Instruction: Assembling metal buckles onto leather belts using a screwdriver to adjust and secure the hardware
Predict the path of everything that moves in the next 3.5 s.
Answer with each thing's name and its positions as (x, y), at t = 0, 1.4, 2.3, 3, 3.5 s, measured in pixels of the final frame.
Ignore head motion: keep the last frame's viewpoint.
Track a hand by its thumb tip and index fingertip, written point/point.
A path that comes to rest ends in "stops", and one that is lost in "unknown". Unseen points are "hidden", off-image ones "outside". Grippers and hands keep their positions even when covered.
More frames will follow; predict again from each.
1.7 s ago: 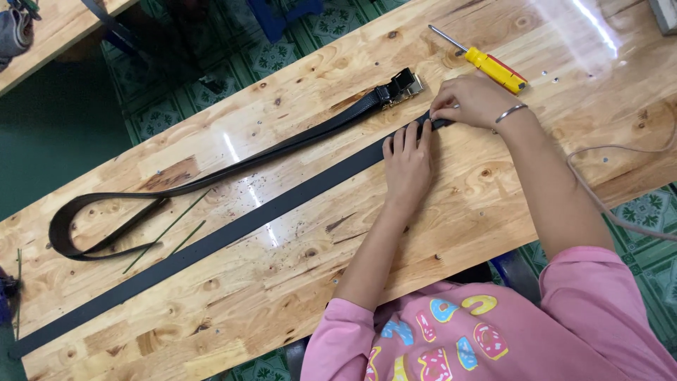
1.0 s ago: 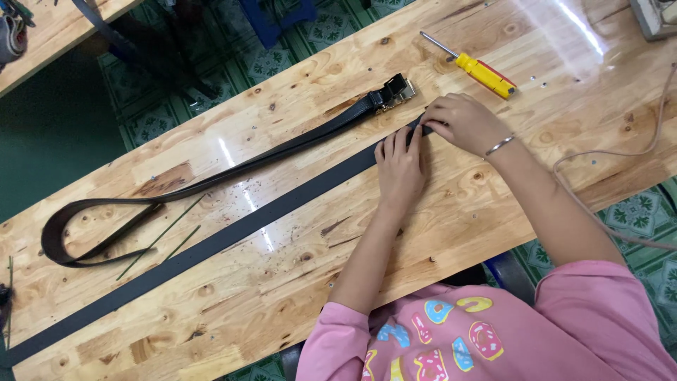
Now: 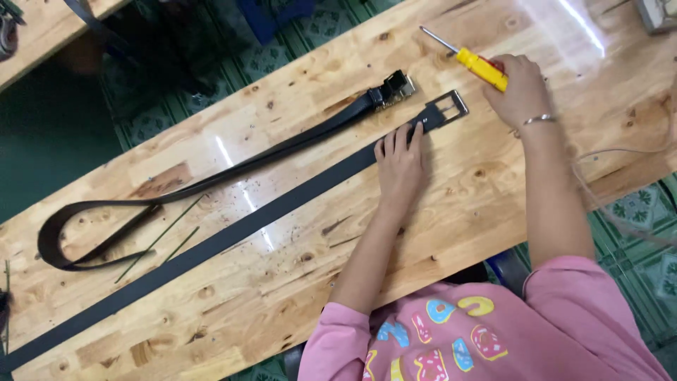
yellow and red screwdriver: (474, 64) (508, 94) (459, 69) (464, 78) (467, 80)
right hand: (484, 88)/(493, 59) (546, 82)/(546, 67) (456, 69)/(465, 41) (472, 78)/(469, 55) (467, 87)/(468, 41)

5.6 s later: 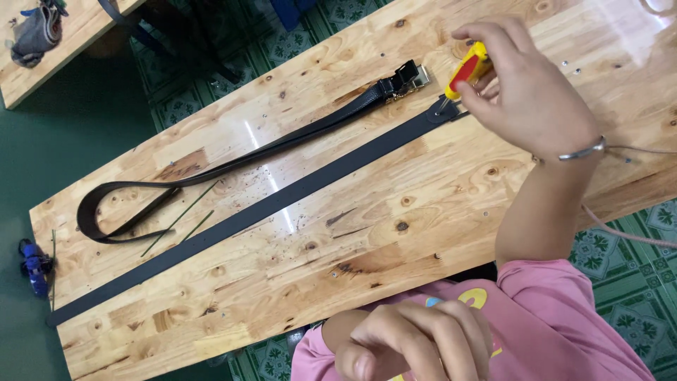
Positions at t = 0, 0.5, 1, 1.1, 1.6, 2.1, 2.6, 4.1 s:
yellow and red screwdriver: (463, 75) (465, 67) (457, 75) (453, 72) (450, 64) (455, 72) (442, 75) (461, 67)
left hand: (374, 370)/outside (422, 133)/(423, 111) (429, 141)/(430, 117) stops
right hand: (461, 80)/(454, 41) (457, 71)/(460, 19) (447, 73)/(457, 45) (450, 82)/(455, 36) (462, 71)/(451, 5) (444, 65)/(455, 37) (431, 78)/(443, 46) (458, 82)/(472, 36)

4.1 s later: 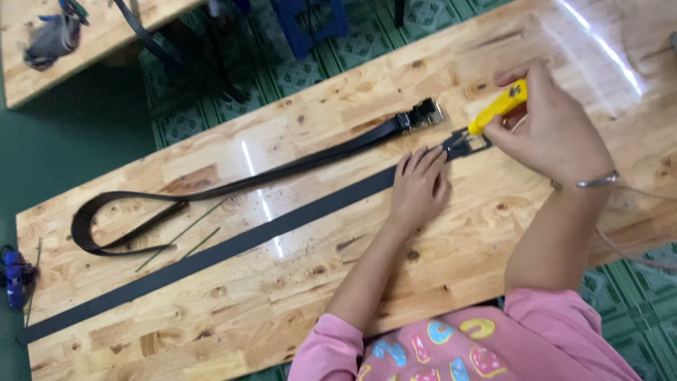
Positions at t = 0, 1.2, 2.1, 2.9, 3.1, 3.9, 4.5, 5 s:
left hand: (444, 175)/(447, 155) (444, 176)/(448, 157) (445, 177)/(448, 157) (392, 155)/(342, 142) (400, 158)/(355, 139) (396, 157)/(350, 137) stops
right hand: (490, 124)/(505, 86) (484, 110)/(487, 82) (472, 111)/(476, 77) (503, 110)/(498, 60) (495, 108)/(484, 76) (488, 119)/(476, 84) (496, 116)/(488, 69) (496, 114)/(486, 73)

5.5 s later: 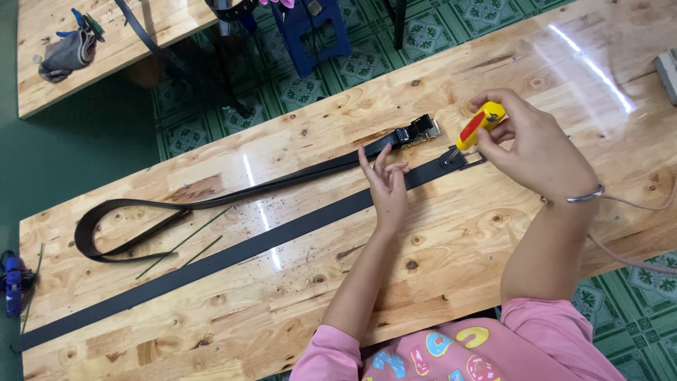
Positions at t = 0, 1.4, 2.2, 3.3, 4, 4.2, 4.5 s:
yellow and red screwdriver: (476, 128) (464, 137) (464, 144) (478, 118) (454, 123) (454, 123) (460, 123)
left hand: (395, 167)/(361, 145) (403, 179)/(405, 156) (409, 174)/(404, 152) (421, 175)/(427, 164) (440, 187)/(436, 161) (440, 188)/(436, 162) (441, 190)/(444, 165)
right hand: (480, 136)/(472, 105) (461, 139)/(457, 125) (460, 151)/(457, 142) (469, 109)/(481, 83) (448, 132)/(454, 106) (443, 128)/(455, 98) (454, 133)/(457, 101)

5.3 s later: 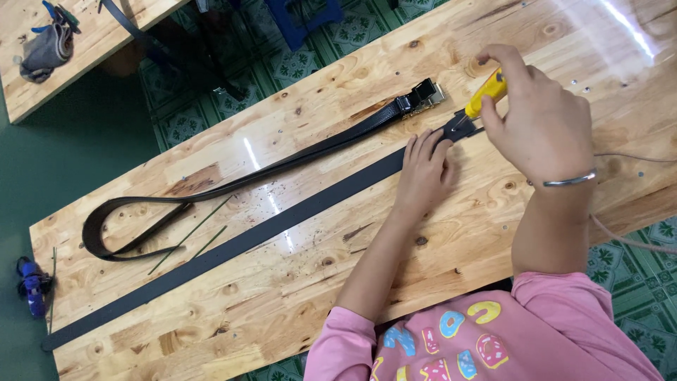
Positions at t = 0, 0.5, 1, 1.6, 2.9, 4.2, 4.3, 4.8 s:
yellow and red screwdriver: (483, 97) (482, 90) (467, 98) (479, 90) (487, 82) stops
left hand: (448, 160)/(450, 147) (447, 162)/(446, 157) (447, 161)/(446, 158) (449, 161)/(454, 154) (419, 168)/(435, 136) (432, 154)/(439, 141) stops
right hand: (489, 101)/(488, 59) (478, 85)/(481, 55) (474, 95)/(454, 71) (470, 90)/(487, 63) (492, 89)/(484, 38) (474, 82)/(483, 39) (480, 94)/(480, 37) (471, 74)/(480, 41)

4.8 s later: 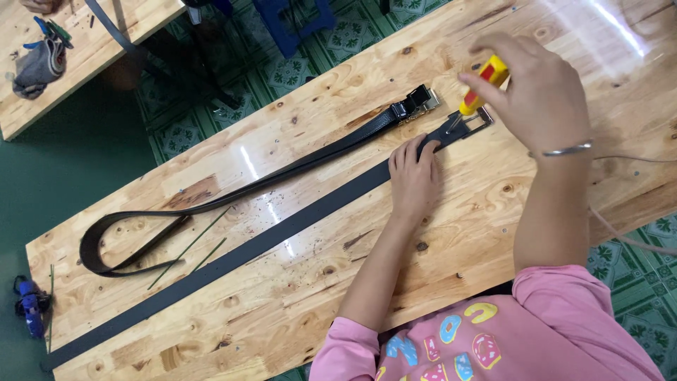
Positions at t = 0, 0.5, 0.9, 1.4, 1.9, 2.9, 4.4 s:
left hand: (430, 159)/(438, 143) (435, 160)/(438, 137) (436, 160)/(441, 138) (436, 160)/(439, 140) (424, 157)/(430, 160) (436, 164)/(441, 140) (434, 171)/(439, 139)
right hand: (465, 80)/(472, 47) (475, 84)/(485, 44) (485, 78)/(479, 40) (482, 94)/(468, 52) (478, 87)/(472, 55) (487, 88)/(482, 47) (479, 97)/(473, 65)

